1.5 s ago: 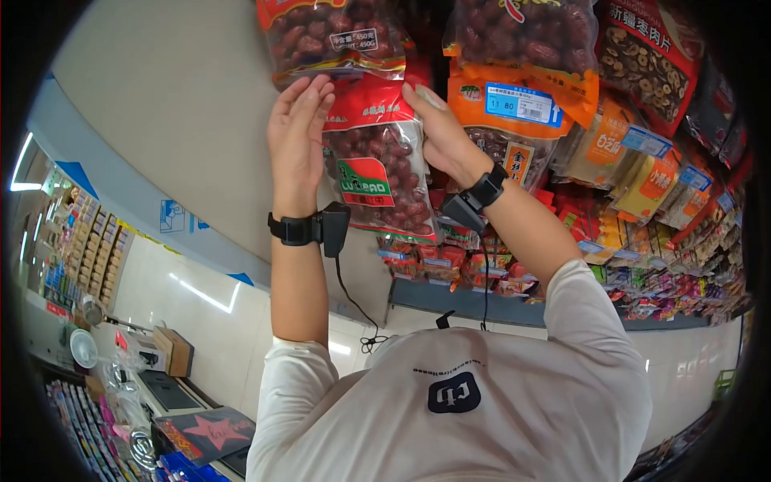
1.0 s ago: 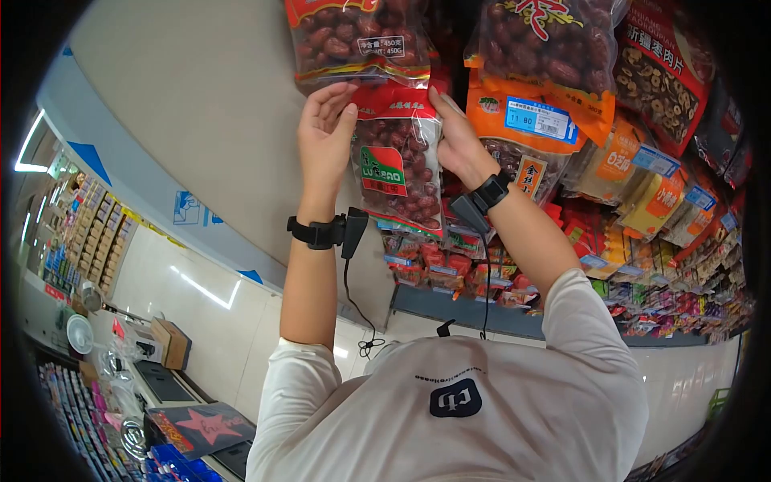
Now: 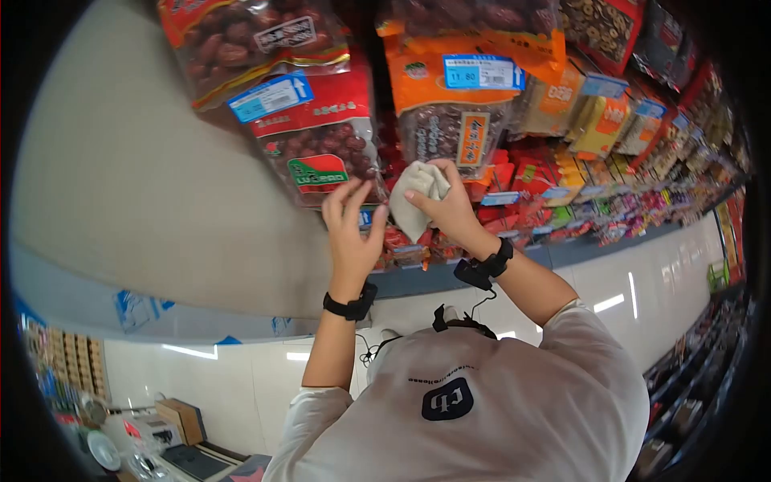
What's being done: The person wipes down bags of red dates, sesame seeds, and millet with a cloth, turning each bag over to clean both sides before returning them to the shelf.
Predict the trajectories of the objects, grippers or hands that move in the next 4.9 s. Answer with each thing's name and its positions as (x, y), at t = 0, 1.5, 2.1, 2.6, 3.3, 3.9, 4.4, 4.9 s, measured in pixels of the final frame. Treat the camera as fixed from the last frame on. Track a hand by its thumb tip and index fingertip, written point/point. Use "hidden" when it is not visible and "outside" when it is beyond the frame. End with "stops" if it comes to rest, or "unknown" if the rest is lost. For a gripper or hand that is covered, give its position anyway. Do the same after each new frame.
white cleaning cloth: (417, 196) (524, 253) (489, 209) (484, 223) (499, 221) (497, 224) (506, 229) (500, 226)
left hand: (376, 209)/(362, 178) (519, 242)/(513, 237) (464, 220)/(453, 202) (482, 229)/(479, 212) (467, 219)/(459, 200) (465, 236)/(465, 214) (475, 213)/(469, 208) (473, 224)/(472, 210)
right hand: (408, 194)/(423, 168) (537, 233)/(526, 229) (498, 227)/(503, 212) (489, 240)/(495, 218) (537, 207)/(533, 196) (524, 237)/(519, 219) (544, 198)/(528, 201) (539, 216)/(532, 206)

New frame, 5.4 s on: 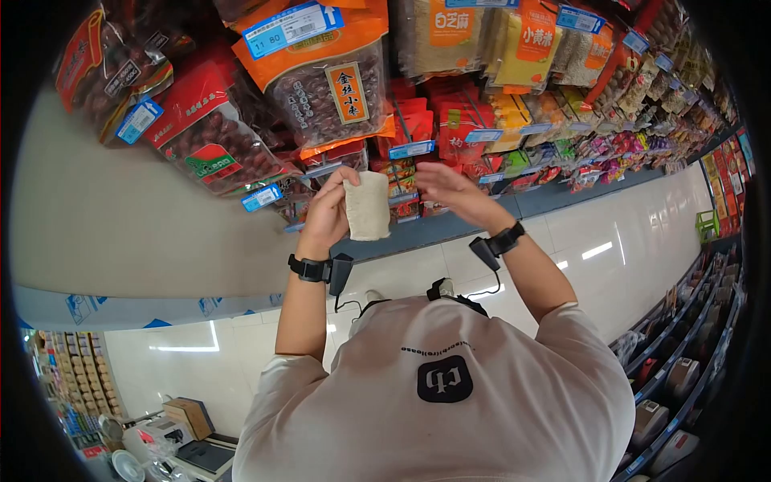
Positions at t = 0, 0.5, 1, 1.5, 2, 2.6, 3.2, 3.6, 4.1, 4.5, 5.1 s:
white cleaning cloth: (367, 205) (388, 196) (388, 185) (410, 159) (402, 181) (414, 146) (379, 104) (390, 109) (424, 150) (409, 191) (368, 221)
orange bag of small dates: (322, 80) (322, 80) (322, 80) (322, 80) (322, 80) (322, 80) (322, 83) (331, 96) (350, 148) (390, 190) (380, 248)
left hand: (350, 185)/(352, 181) (329, 180)/(339, 177) (355, 184)/(352, 179) (397, 188)/(401, 166) (381, 176)/(388, 174) (328, 161)/(317, 148) (321, 125)/(297, 116) (327, 135)/(317, 114) (353, 193)/(338, 171) (395, 229)/(378, 207) (379, 281)/(371, 254)
right hand: (431, 195)/(418, 169) (419, 175)/(411, 171) (421, 164)/(426, 158) (422, 155)/(413, 145) (420, 157)/(402, 157) (422, 133)/(410, 124) (380, 91)/(387, 82) (392, 89)/(386, 85) (432, 134)/(426, 126) (424, 205)/(408, 189) (385, 238)/(358, 220)

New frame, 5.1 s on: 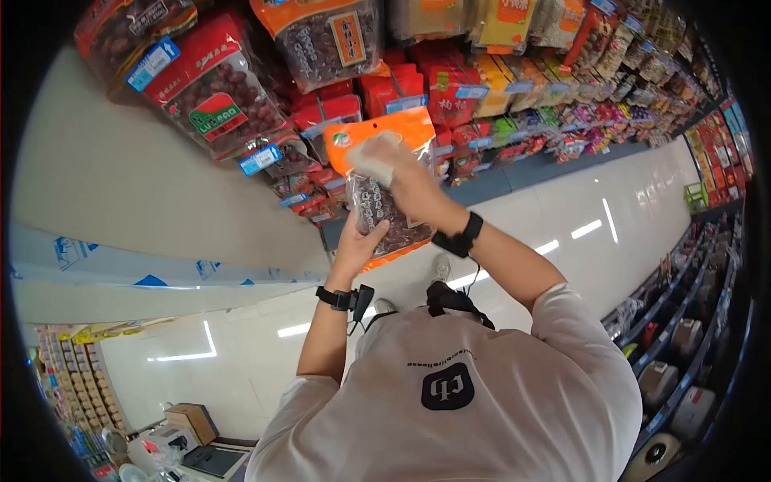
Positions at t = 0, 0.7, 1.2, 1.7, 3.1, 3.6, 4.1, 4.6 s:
white cleaning cloth: (373, 158) (431, 156) (434, 180) (437, 213) (413, 201) (419, 184) (488, 165) (494, 162)
orange bag of small dates: (385, 187) (405, 215) (393, 186) (384, 177) (386, 183) (395, 179) (444, 159) (407, 173)
left hand: (386, 223)/(375, 199) (389, 246)/(374, 216) (389, 212)/(377, 197) (373, 200)/(372, 184) (376, 200)/(387, 182) (396, 200)/(381, 175) (415, 215)/(370, 173) (401, 217)/(389, 196)
right hand: (390, 175)/(363, 156) (454, 172)/(434, 149) (447, 199)/(425, 178) (463, 224)/(431, 219) (434, 224)/(403, 215) (424, 206)/(409, 177) (472, 164)/(460, 149) (499, 159)/(497, 139)

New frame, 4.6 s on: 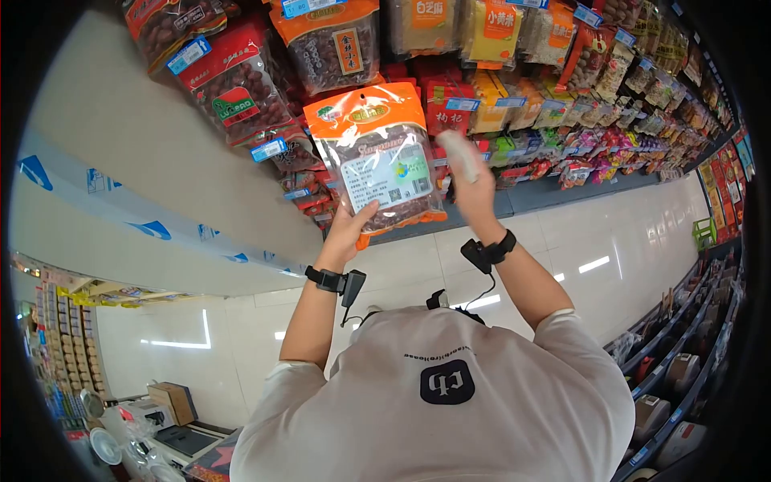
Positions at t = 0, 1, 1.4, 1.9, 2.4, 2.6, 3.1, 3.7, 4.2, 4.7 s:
white cleaning cloth: (458, 157) (406, 195) (397, 207) (399, 195) (409, 144) (393, 155) (400, 147) (388, 157) (380, 198) (420, 172)
orange bag of small dates: (376, 160) (370, 165) (362, 162) (360, 152) (377, 167) (378, 172) (391, 190) (412, 198) (393, 174) (368, 168)
left hand: (374, 203)/(367, 185) (361, 182)/(379, 175) (362, 183)/(377, 174) (382, 198)/(371, 176) (391, 221)/(380, 194) (387, 228)/(376, 197) (387, 240)/(377, 202) (392, 246)/(387, 210) (390, 232)/(381, 208) (379, 211)/(368, 186)
right hand: (462, 153)/(462, 137) (421, 211)/(395, 197) (413, 227)/(385, 220) (399, 213)/(383, 187) (402, 158)/(398, 130) (392, 179)/(375, 153) (399, 157)/(391, 132) (396, 180)/(380, 156) (394, 221)/(369, 205) (417, 195)/(411, 172)

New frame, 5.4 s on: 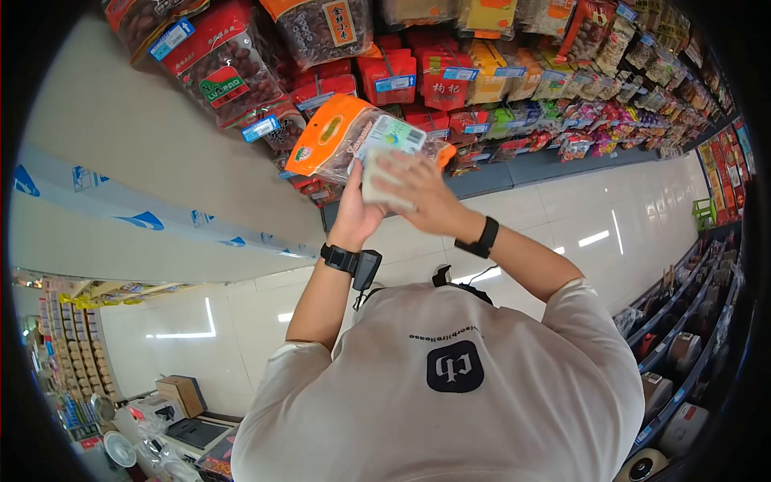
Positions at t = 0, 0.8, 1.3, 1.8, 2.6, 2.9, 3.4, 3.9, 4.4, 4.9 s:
white cleaning cloth: (385, 178) (422, 144) (415, 179) (386, 163) (416, 80) (414, 63) (396, 50) (379, 30) (378, 25) (377, 20)
orange bag of small dates: (366, 147) (331, 155) (303, 150) (340, 125) (360, 77) (360, 56) (338, 50) (325, 32) (325, 30) (326, 24)
left hand: (357, 160)/(387, 154) (320, 163)/(344, 148) (304, 162)/(325, 147) (370, 180)/(350, 140) (344, 113)/(329, 102) (321, 87)/(302, 73) outside outside outside outside
right hand: (398, 203)/(374, 183) (437, 162)/(425, 138) (429, 190)/(403, 177) (364, 189)/(380, 141) (394, 89)/(393, 71) (393, 67)/(394, 54) (372, 55)/(377, 39) (357, 34)/(362, 22) (359, 28)/(363, 19) (356, 24)/(361, 14)

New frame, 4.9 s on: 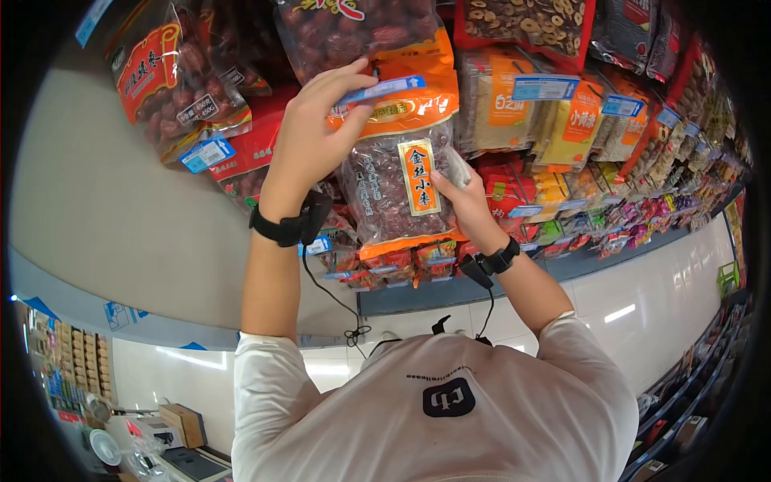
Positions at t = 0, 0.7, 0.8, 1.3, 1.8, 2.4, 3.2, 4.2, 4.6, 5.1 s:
white cleaning cloth: (457, 167) (466, 165) (479, 174) (524, 250) (534, 357) (538, 379) (560, 362) (523, 157) (537, 158) (579, 195)
bag of white sesame seeds: (499, 101) (499, 101) (499, 101) (499, 101) (499, 101) (499, 101) (499, 101) (496, 104) (502, 113) (524, 154)
left hand: (364, 106)/(370, 80) (365, 131)/(339, 92) (359, 140)/(324, 104) (377, 260)/(376, 254) (372, 358)/(371, 357) (376, 366)/(377, 365) (397, 389)/(395, 391) (492, 138)/(454, 115) (504, 141)/(478, 129) (529, 189)/(521, 167)
right hand: (434, 174)/(437, 149) (449, 178)/(463, 153) (469, 182)/(482, 163) (525, 249)/(530, 244) (530, 353)/(536, 352) (535, 381)/(543, 383) (557, 361)/(558, 361) (524, 149)/(529, 127) (538, 148)/(538, 137) (583, 184)/(575, 170)

